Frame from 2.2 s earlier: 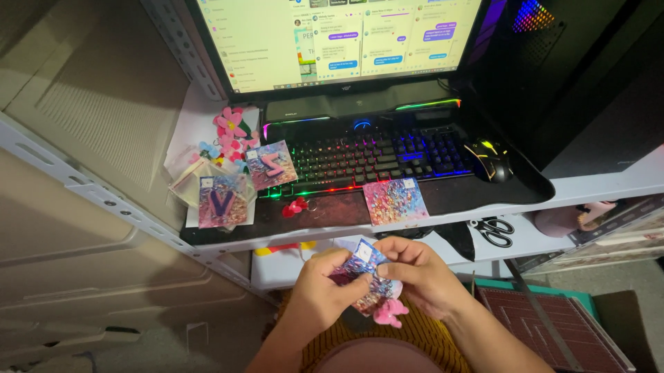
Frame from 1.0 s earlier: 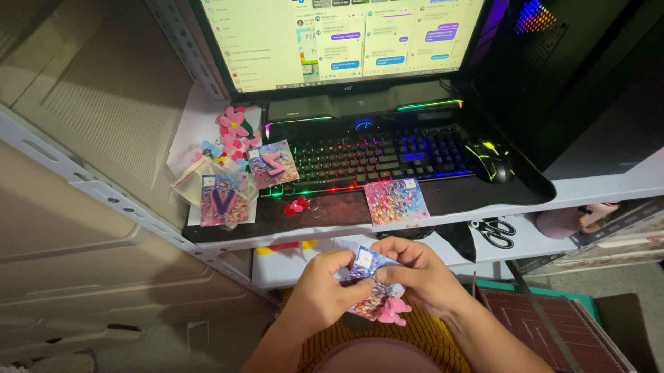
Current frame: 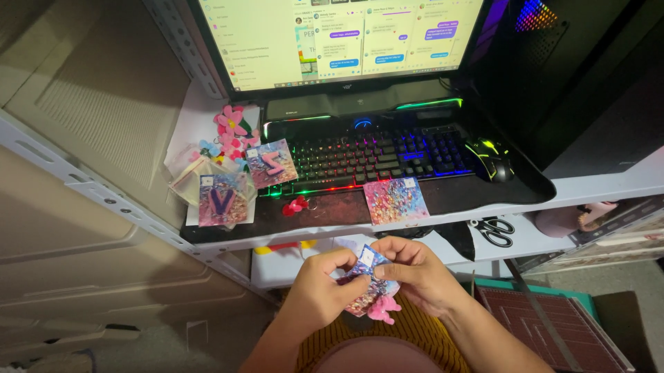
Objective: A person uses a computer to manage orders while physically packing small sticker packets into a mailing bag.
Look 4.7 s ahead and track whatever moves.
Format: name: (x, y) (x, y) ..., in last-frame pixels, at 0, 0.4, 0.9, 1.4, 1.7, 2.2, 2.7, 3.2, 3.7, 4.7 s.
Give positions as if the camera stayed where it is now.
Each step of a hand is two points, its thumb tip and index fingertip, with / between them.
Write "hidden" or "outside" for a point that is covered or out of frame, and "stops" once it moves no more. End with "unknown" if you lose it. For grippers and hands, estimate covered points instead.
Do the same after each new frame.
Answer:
colorful card with pink charm keychain: (371, 282) (368, 278) (367, 285) (366, 284) (366, 283) (366, 284) (364, 280) (363, 269) stops
left hand: (364, 280)/(348, 285) (365, 274)/(358, 280) (374, 283)/(358, 287) (372, 280)/(360, 285) (371, 280)/(356, 285) (370, 280)/(352, 286) (369, 276)/(363, 279) (366, 264)/(368, 251) (367, 263)/(366, 251) (362, 260)/(360, 249)
right hand: (374, 273)/(365, 256) (375, 266)/(373, 257) (375, 269)/(370, 261) (376, 268)/(370, 261) (376, 267)/(370, 260) (376, 268)/(368, 260) (375, 266)/(370, 260) (380, 250)/(383, 246) (382, 249)/(382, 234) (377, 280)/(383, 259)

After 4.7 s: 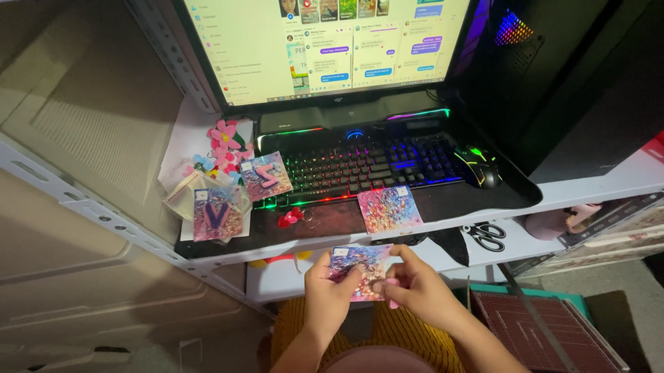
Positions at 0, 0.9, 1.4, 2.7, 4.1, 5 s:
colorful card with pink charm keychain: (363, 273) (368, 275) (367, 277) (372, 283) (379, 287) (379, 294)
left hand: (360, 266)/(357, 256) (367, 271)/(368, 258) (363, 266)/(365, 258) (366, 275)/(375, 260) (371, 277)/(381, 265) (374, 283)/(382, 265)
right hand: (375, 286)/(381, 265) (377, 283)/(377, 269) (377, 282)/(376, 271) (389, 286)/(375, 276) (396, 284)/(388, 283) (390, 280)/(397, 276)

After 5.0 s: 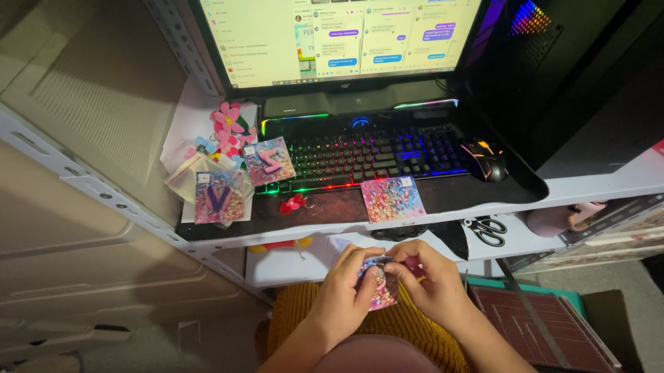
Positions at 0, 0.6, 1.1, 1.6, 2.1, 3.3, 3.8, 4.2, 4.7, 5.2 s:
colorful card with pink charm keychain: (379, 280) (381, 266) (384, 265) (376, 263) (378, 260) (376, 262) (371, 271) (373, 280) (397, 281) (401, 287)
left hand: (374, 268)/(383, 251) (372, 265)/(377, 257) (366, 266)/(377, 259) (364, 261)/(372, 255) (362, 261)/(372, 255) (368, 268)/(371, 258) (362, 252)/(362, 252) (360, 253)/(359, 242) (370, 264)/(368, 251) (376, 267)/(376, 256)
right hand: (390, 266)/(397, 262) (394, 267)/(387, 259) (395, 268)/(389, 259) (389, 267)/(380, 254) (386, 269)/(384, 261) (381, 271)/(385, 263) (393, 259)/(385, 248) (425, 260)/(414, 251) (389, 271)/(383, 251) (398, 275)/(394, 263)

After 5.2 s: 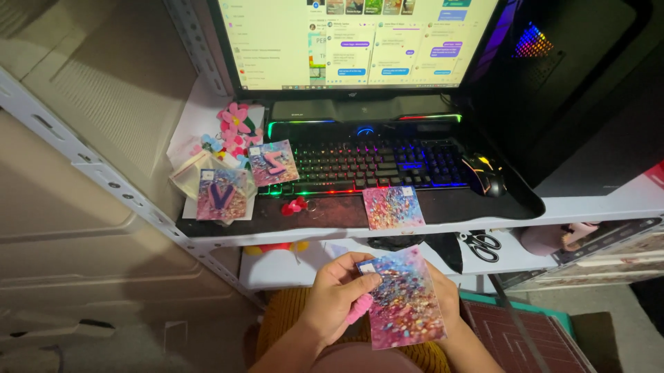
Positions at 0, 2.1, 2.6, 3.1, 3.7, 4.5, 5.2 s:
colorful card with pink charm keychain: (400, 297) (394, 299) (396, 302) (404, 305) (399, 308) (389, 283) (387, 276)
left hand: (376, 276)/(376, 265) (369, 270)/(364, 279) (370, 274)/(364, 287) (378, 284)/(380, 277) (379, 282)/(383, 276) (368, 271)/(369, 261) (368, 266)/(375, 258)

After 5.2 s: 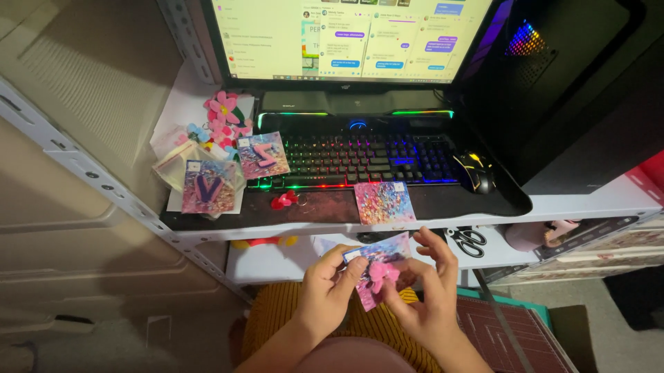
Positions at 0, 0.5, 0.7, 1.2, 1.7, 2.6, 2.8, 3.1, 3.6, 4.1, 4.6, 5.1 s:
left hand: (361, 260)/(368, 252) (360, 257)/(348, 276) (360, 255)/(344, 275) (359, 255)/(356, 263) (353, 245)/(356, 251) (370, 279)/(362, 250) (375, 277)/(366, 267) (362, 265)/(354, 256) (356, 259)/(349, 253) (358, 259)/(350, 256) (370, 266)/(364, 262) (381, 276)/(378, 256)
right hand: (385, 281)/(395, 267) (383, 276)/(389, 265) (383, 278)/(389, 265) (376, 280)/(377, 268) (378, 275)/(380, 253) (382, 274)/(384, 256) (384, 271)/(384, 262) (376, 274)/(378, 269) (376, 271)/(378, 271) (378, 274)/(378, 279) (388, 264)/(392, 263) (393, 256)/(385, 241)

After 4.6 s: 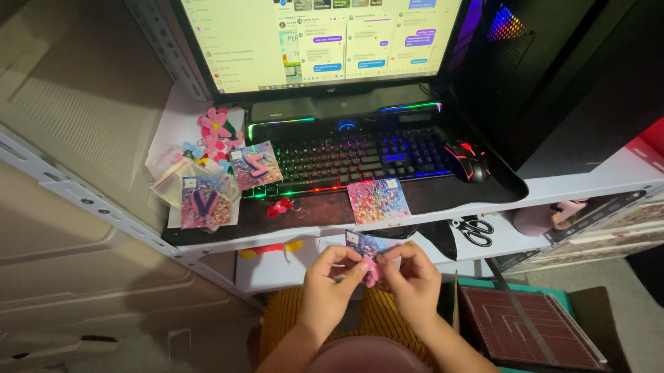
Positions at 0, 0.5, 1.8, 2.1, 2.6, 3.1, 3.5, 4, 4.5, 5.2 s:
colorful card with pink charm keychain: (372, 259) (366, 265) (362, 262) (362, 265) (341, 250) (384, 176) (408, 167) (407, 171) stops
pack of clear plastic bags: (178, 181) (178, 181) (178, 181) (178, 181) (178, 181) (202, 177) (196, 172) (195, 142) (193, 138) (193, 150)
left hand: (365, 265)/(359, 262) (375, 275)/(370, 254) (364, 264)/(359, 249) (359, 268)/(357, 257) (335, 255)/(314, 226) (185, 153)/(180, 150) (174, 151)/(176, 146) (161, 96)/(154, 96) (153, 93)/(146, 92) (153, 139)/(159, 136)
right hand: (382, 262)/(386, 261) (386, 254)/(378, 239) (371, 268)/(374, 232) (370, 279)/(379, 214) (353, 257)/(354, 225) (392, 182)/(406, 161) (415, 172)/(434, 154) (414, 175)/(434, 156) stops

